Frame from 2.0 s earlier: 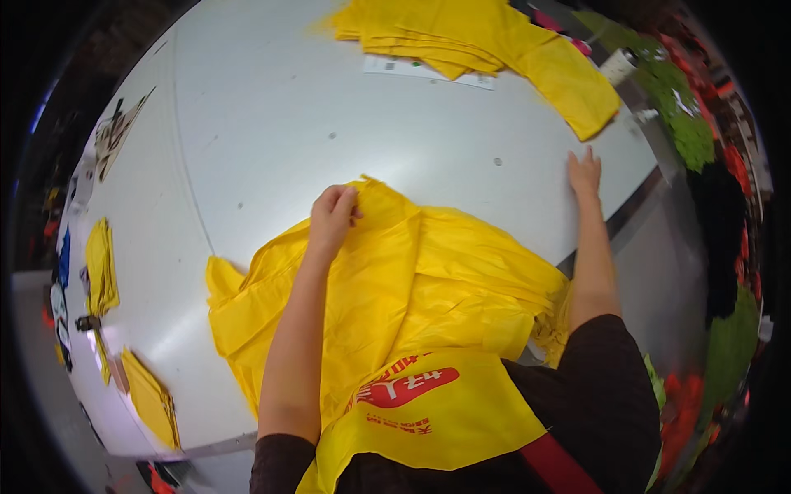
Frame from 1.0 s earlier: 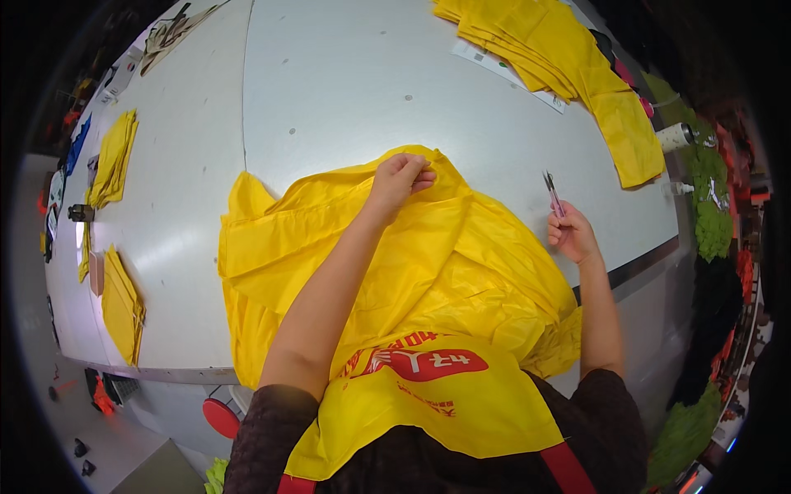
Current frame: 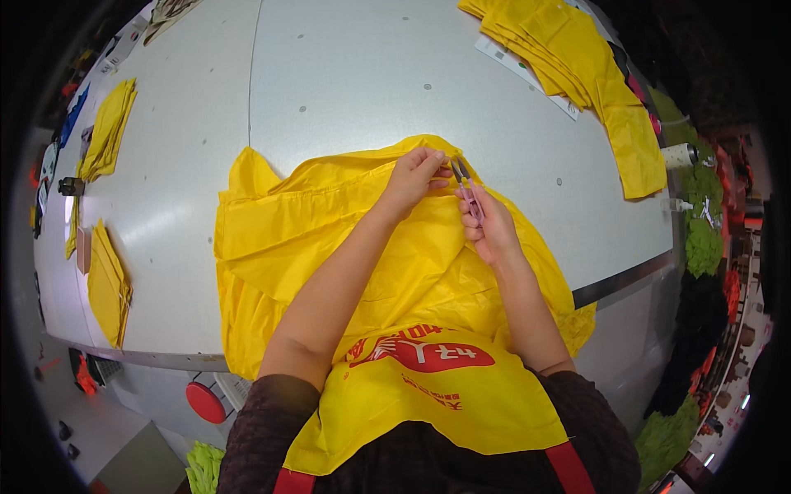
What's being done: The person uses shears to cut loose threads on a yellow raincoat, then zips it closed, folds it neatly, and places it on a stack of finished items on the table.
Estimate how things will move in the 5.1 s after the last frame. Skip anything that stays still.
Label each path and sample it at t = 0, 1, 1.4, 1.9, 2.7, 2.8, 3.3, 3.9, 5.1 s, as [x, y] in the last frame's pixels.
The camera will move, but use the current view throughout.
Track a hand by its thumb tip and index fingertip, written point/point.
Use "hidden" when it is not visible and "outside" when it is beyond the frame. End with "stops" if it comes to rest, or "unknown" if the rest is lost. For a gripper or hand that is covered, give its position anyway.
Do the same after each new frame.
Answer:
yellow raincoat: [408, 253] [355, 255] [343, 254] [326, 272] [329, 271] [330, 272] [336, 270] [341, 271] [346, 270]
pink-handled thread snips: [467, 188] [477, 174] [422, 191] [297, 210] [257, 185] [259, 182] [294, 167] [290, 210] [299, 218]
left hand: [440, 153]/[445, 161] [295, 135]/[309, 129] [224, 207]/[231, 206] [258, 222]/[261, 214] [291, 217]/[291, 193] [294, 215]/[297, 196] [290, 209]/[293, 195] [297, 212]/[301, 198] [303, 223]/[300, 216]
right hand: [479, 185]/[458, 194] [492, 174]/[477, 181] [441, 185]/[432, 201] [316, 218]/[321, 217] [280, 198]/[290, 195] [283, 194]/[292, 194] [328, 161]/[331, 185] [318, 210]/[335, 218] [326, 214]/[355, 223]

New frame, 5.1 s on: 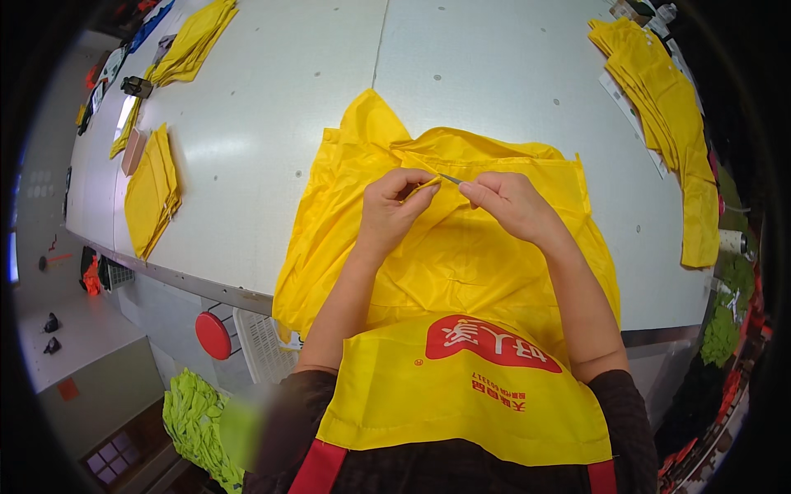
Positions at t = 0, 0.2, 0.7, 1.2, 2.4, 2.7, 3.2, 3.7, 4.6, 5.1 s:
yellow raincoat: [445, 247] [457, 239] [457, 239] [459, 235] [457, 262] [460, 272] [457, 276] [461, 265] [459, 260] [458, 256]
pink-handled thread snips: [456, 182] [509, 163] [626, 216] [627, 225] stops
left hand: [432, 187]/[430, 179] [396, 169]/[393, 164] [316, 166]/[300, 155] [504, 265]/[510, 226] [449, 246]/[473, 229] [452, 246]/[466, 227] [453, 256]/[461, 225] [440, 241]/[443, 219] [455, 240]/[452, 230] [455, 244]/[454, 226]
right hand: [467, 187]/[484, 205] [515, 173]/[518, 184] [624, 224]/[634, 219] [555, 230]/[563, 215] [469, 239]/[471, 217] [463, 242]/[470, 209] [478, 307]/[468, 277] [492, 223]/[500, 224] [475, 255]/[474, 229] [479, 235]/[477, 228]

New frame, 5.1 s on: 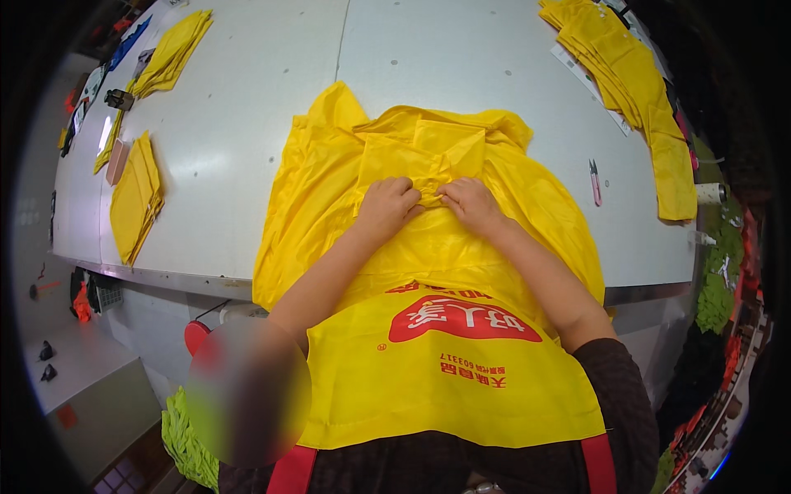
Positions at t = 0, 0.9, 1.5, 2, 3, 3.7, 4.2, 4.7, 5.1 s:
yellow raincoat: [426, 222] [428, 221] [427, 218] [421, 213] [408, 215] [411, 209] [432, 207] [437, 205] [438, 205]
left hand: [422, 211]/[419, 193] [425, 196]/[423, 185] [428, 178]/[426, 163] [430, 162]/[430, 147] [430, 145]/[430, 129] [434, 141]/[429, 129] [450, 131]/[443, 125] [477, 130]/[471, 127] [471, 120]/[464, 113]
right hand: [445, 200]/[442, 194] [441, 189]/[439, 183] [446, 174]/[447, 171] [441, 161]/[445, 156] [409, 112]/[410, 108] [401, 109]/[398, 106] [485, 123]/[489, 122] [487, 123]/[484, 123] [480, 107]/[480, 109]

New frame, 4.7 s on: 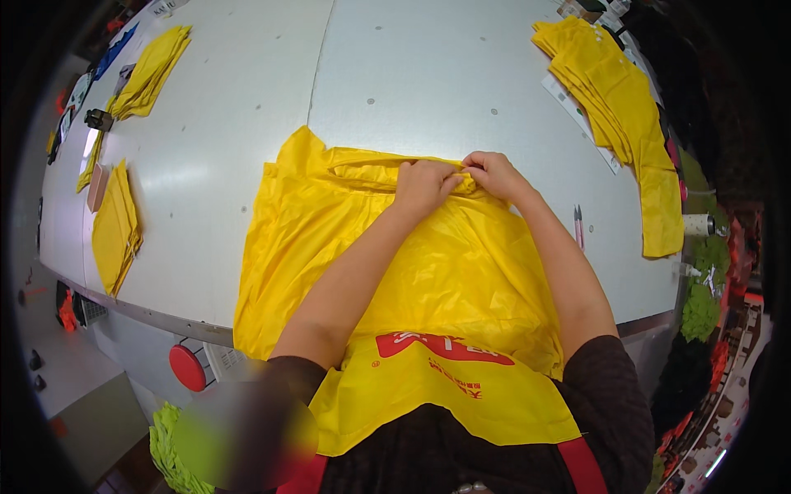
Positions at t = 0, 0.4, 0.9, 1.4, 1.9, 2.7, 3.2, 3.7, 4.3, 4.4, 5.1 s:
yellow raincoat: [414, 253] [415, 254] [418, 255] [417, 253] [408, 260] [382, 253] [393, 250] [376, 252] [381, 257] [377, 262] [433, 260]
pink-handled thread snips: [578, 227] [578, 227] [578, 227] [578, 227] [578, 227] [578, 227] [578, 227] [594, 223] [493, 142] [532, 148] [540, 257]
left hand: [457, 179]/[451, 175] [452, 165]/[446, 157] [466, 185]/[458, 174] [469, 177]/[468, 164] [476, 174]/[470, 175] [319, 157]/[314, 162] [268, 175]/[245, 173] [275, 198]/[273, 191] [290, 209]/[292, 198] [290, 210]/[290, 195] [510, 197]/[503, 182]
right hand: [469, 169]/[466, 168] [463, 154]/[462, 155] [468, 159]/[466, 160] [488, 174]/[485, 166] [487, 172]/[487, 167] [490, 161]/[489, 158] [573, 194]/[587, 183] [601, 219]/[598, 218] [483, 151]/[484, 152] [513, 154]/[513, 156] [529, 262]/[538, 261]

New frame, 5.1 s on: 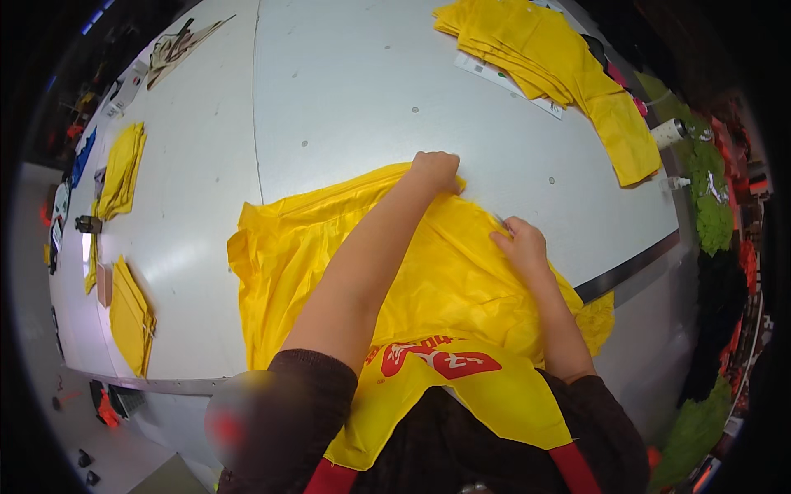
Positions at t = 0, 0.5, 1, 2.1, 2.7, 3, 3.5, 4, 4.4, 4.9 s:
yellow raincoat: [414, 266] [391, 276] [389, 305] [383, 409] [350, 272] [352, 238] [328, 273] [344, 234] [337, 237] [347, 243]
pink-handled thread snips: [506, 226] [509, 214] [515, 193] hidden hidden [461, 330] [329, 406] [321, 365] [327, 367] [346, 375]
left hand: [457, 181]/[447, 170] [395, 185]/[397, 181] [353, 238]/[350, 215] [181, 458]/[160, 431] [193, 289]/[170, 267] [257, 367]/[218, 367] [271, 402]/[253, 374] [328, 401]/[313, 361] [316, 370]/[311, 352] [309, 360]/[330, 352]
right hand: [495, 235]/[505, 231] [461, 281]/[460, 274] [476, 202]/[469, 202] [714, 314]/[713, 260] [459, 206]/[463, 197] [448, 323]/[445, 316] [331, 378]/[320, 355] [330, 348]/[313, 344] [339, 364]/[338, 357] [340, 357]/[331, 343]

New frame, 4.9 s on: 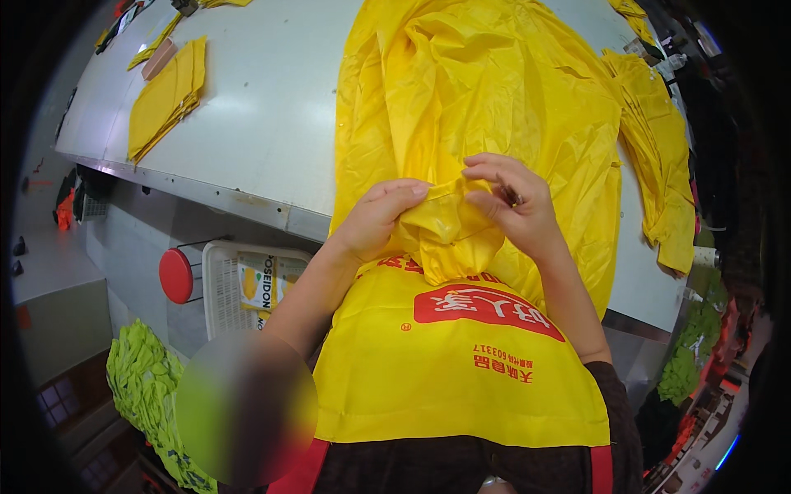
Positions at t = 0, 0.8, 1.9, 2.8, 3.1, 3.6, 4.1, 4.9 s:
pink-handled thread snips: [510, 195] [508, 171] [512, 217] [479, 194] [477, 192] [534, 199] [508, 193] [498, 176]
left hand: [416, 188]/[439, 195] [412, 162]/[437, 167] [438, 187]/[453, 195] [442, 178]/[462, 198] [439, 178]/[462, 200] [418, 132]/[449, 146] [433, 202]/[438, 156] [415, 203]/[432, 208]
right hand: [471, 195]/[471, 177] [479, 174]/[477, 154] [504, 223]/[494, 214] [490, 208]/[488, 185] [487, 205]/[488, 186] [503, 241]/[512, 187] [474, 200]/[480, 196] [473, 187]/[466, 195]

